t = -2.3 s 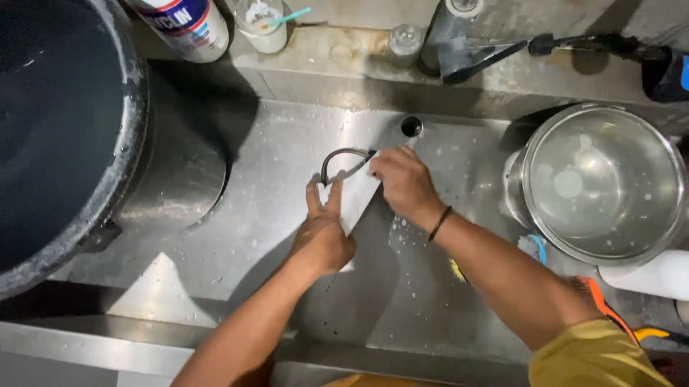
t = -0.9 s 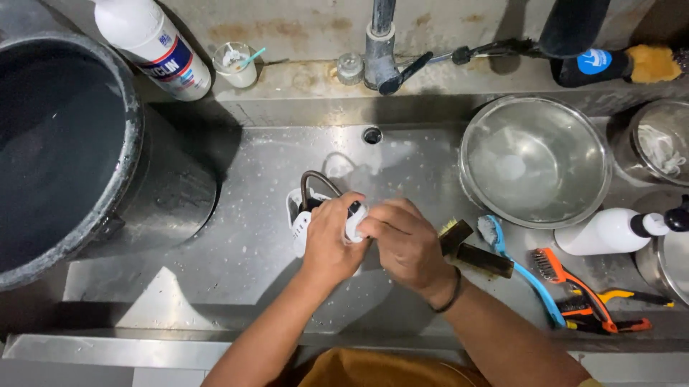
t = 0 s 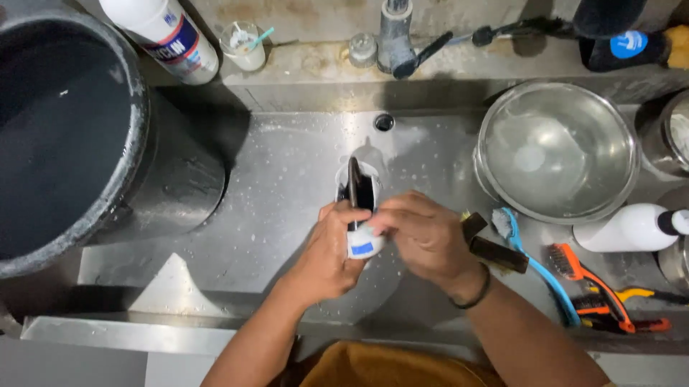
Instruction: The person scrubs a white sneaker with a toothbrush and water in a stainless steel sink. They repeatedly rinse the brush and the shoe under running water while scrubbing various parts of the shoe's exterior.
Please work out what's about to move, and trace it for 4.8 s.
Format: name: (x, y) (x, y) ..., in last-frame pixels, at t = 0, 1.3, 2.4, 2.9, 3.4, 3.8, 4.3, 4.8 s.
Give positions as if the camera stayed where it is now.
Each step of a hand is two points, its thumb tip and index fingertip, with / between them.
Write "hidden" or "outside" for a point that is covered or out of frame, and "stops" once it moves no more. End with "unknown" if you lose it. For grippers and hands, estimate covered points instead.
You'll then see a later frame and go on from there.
white sneaker with shoe tree inside: (361, 210) (333, 223) (339, 206) (340, 206) (342, 213) (322, 229) (316, 231) (322, 225)
small teal scrubbing pad: (371, 228) (353, 243) hidden hidden hidden (313, 232) (318, 226) (345, 198)
left hand: (364, 252)/(361, 226) (361, 275)/(343, 216) (368, 257)/(344, 205) (366, 256)/(342, 205) (364, 265)/(336, 206) (321, 281)/(280, 213) (319, 282)/(282, 211) (325, 282)/(285, 209)
right hand: (381, 218)/(370, 236) (366, 240)/(360, 243) (367, 231)/(352, 242) (367, 247)/(344, 251) (363, 246)/(346, 250) (328, 255)/(318, 251) (327, 226)/(318, 234) (349, 210)/(346, 214)

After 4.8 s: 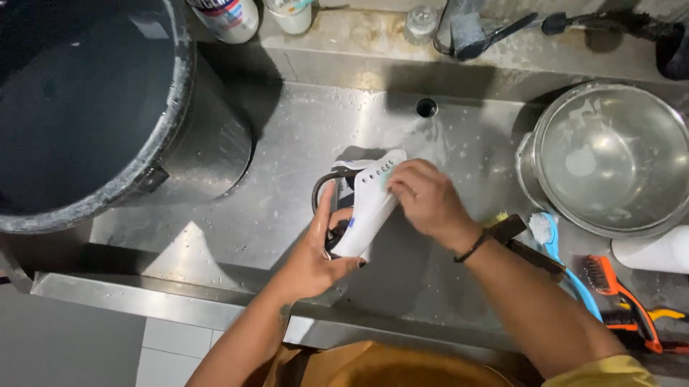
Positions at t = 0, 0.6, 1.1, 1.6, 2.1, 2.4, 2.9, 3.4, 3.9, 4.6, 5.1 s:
white sneaker with shoe tree inside: (364, 204) (375, 196) (393, 188) (372, 187) (376, 189) (377, 188) (380, 182) stops
small teal scrubbing pad: (386, 177) (593, 133) (441, 176) (382, 182) (388, 150) (385, 163) (386, 160) (379, 161) (374, 165) hidden hidden
left hand: (361, 263)/(325, 183) (334, 231)/(345, 194) (377, 204)/(379, 205) (337, 186)/(347, 184) (344, 189)/(352, 184) (344, 190)/(356, 185) (349, 178)/(358, 189) stops
right hand: (389, 191)/(385, 195) (592, 142)/(586, 143) (447, 181)/(449, 161) (386, 194)/(375, 189) (393, 161)/(383, 163) (389, 173)/(376, 174) (389, 165)/(377, 168) (383, 168)/(372, 169) (378, 168)/(366, 177) (396, 143)/(387, 154) (382, 159)/(376, 168)

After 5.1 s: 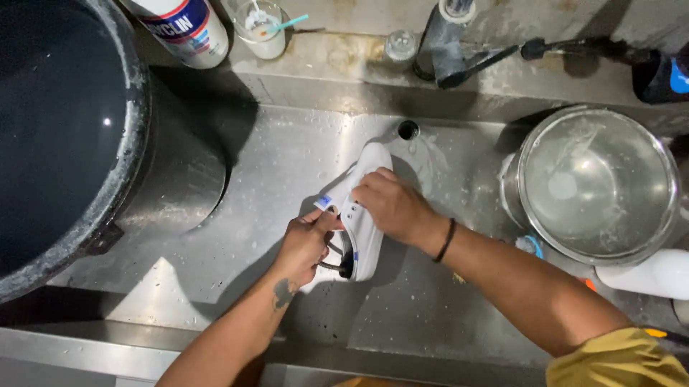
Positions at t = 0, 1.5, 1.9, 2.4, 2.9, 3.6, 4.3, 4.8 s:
white sneaker with shoe tree inside: (362, 212) (355, 208) (353, 207) (353, 222) (359, 219) (351, 222) (347, 220) (343, 223)
small teal scrubbing pad: hidden hidden hidden (383, 197) (377, 206) (348, 215) (334, 220) (427, 208)
left hand: (333, 213)/(340, 220) (319, 213)/(328, 219) (320, 209)/(328, 218) (338, 242)/(340, 240) (342, 250)/(336, 247) (346, 252)/(329, 243) (341, 256)/(339, 242) (343, 259)/(339, 251)
right hand: (365, 189)/(360, 197) (359, 246)/(348, 244) (372, 222)/(359, 223) (391, 200)/(384, 200) (385, 223)/(371, 224) (368, 212)/(360, 212) (345, 220)/(338, 232) (345, 224)/(335, 231)

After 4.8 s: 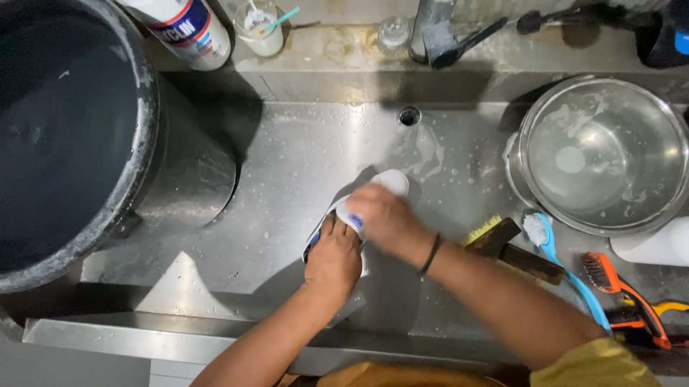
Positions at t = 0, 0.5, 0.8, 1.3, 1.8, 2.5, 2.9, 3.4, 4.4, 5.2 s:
white sneaker with shoe tree inside: (351, 210) (372, 213) (378, 214) (371, 218) (374, 212) (389, 212) (385, 211) (382, 213) (394, 216) (375, 224)
small teal scrubbing pad: (430, 189) (522, 172) (578, 162) hidden hidden (357, 219) (358, 217) (359, 215) (427, 192) (547, 177)
left hand: (353, 245)/(349, 237) (348, 221)/(346, 228) (347, 215)/(357, 209) (371, 222)/(372, 213) (368, 220)/(369, 214) (363, 228)/(378, 213) (357, 229)/(376, 203) (359, 230)/(372, 208) (372, 227)/(377, 214) (337, 217)/(345, 225)
right hand: (351, 209)/(342, 217) (433, 186)/(419, 189) (587, 162)/(570, 161) (377, 213)/(367, 215) (376, 207)/(372, 209) (376, 222)/(366, 228) (392, 215)/(387, 228) (374, 217)/(363, 217) (430, 195)/(419, 199) (555, 183)/(543, 173)

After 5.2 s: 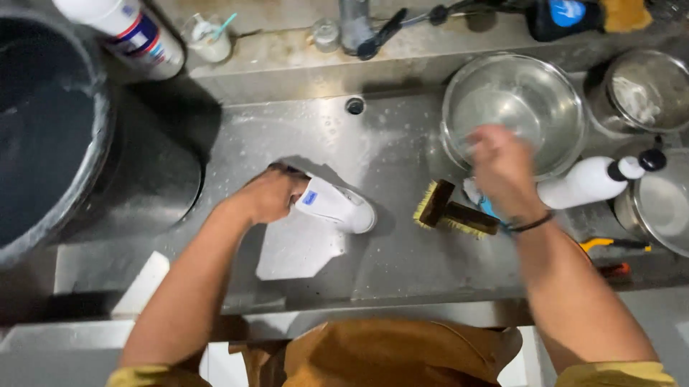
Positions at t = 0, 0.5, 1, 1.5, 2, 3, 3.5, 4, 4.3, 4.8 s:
white sneaker with shoe tree inside: (328, 201) (321, 202) (318, 219) (311, 216) (311, 219) (308, 214) (308, 220) (310, 218) (314, 220) (315, 214)
small teal scrubbing pad: (472, 145) (408, 159) (376, 208) (419, 196) (676, 131) hidden hidden hidden (330, 192) (304, 243)
left hand: (293, 199)/(301, 205) (293, 167)/(272, 161) (299, 190)/(288, 157) (291, 186)/(283, 161) (289, 177)/(284, 173) (295, 179)/(290, 179) (302, 194)/(295, 189) (303, 193)/(302, 189) (307, 194)/(307, 190) (304, 192)/(304, 204)
right hand: (479, 150)/(468, 142) (427, 152)/(415, 148) (411, 202)/(399, 193) (421, 201)/(408, 196) (657, 146)/(664, 124) (632, 117)/(621, 133) (632, 122)/(634, 128) unknown

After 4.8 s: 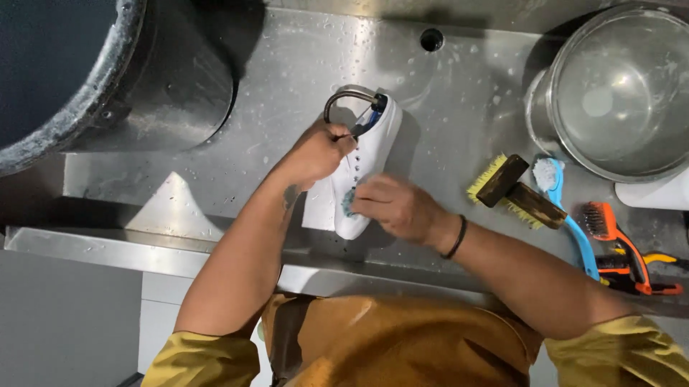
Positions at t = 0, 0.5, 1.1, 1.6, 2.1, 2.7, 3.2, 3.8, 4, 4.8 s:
small teal scrubbing pad: (350, 201) (344, 211) (362, 175) (356, 164) (347, 184) (353, 150) (379, 126) hidden hidden hidden
left hand: (354, 139)/(350, 152) (349, 143)/(346, 144) (353, 141)/(351, 139) (350, 149)/(358, 148) (349, 152)/(357, 141) (347, 147)/(363, 139) (357, 135)/(375, 128) (352, 132)/(349, 106) (354, 131)/(350, 104) (371, 127)/(346, 105)
right hand: (362, 196)/(350, 200) (359, 207)/(351, 206) (370, 183)/(358, 181) (370, 166)/(363, 165) (360, 186)/(350, 183) (368, 148)/(363, 148) (389, 138)/(384, 140) (381, 146)/(372, 148) (370, 176)/(360, 166) (343, 202)/(338, 203)

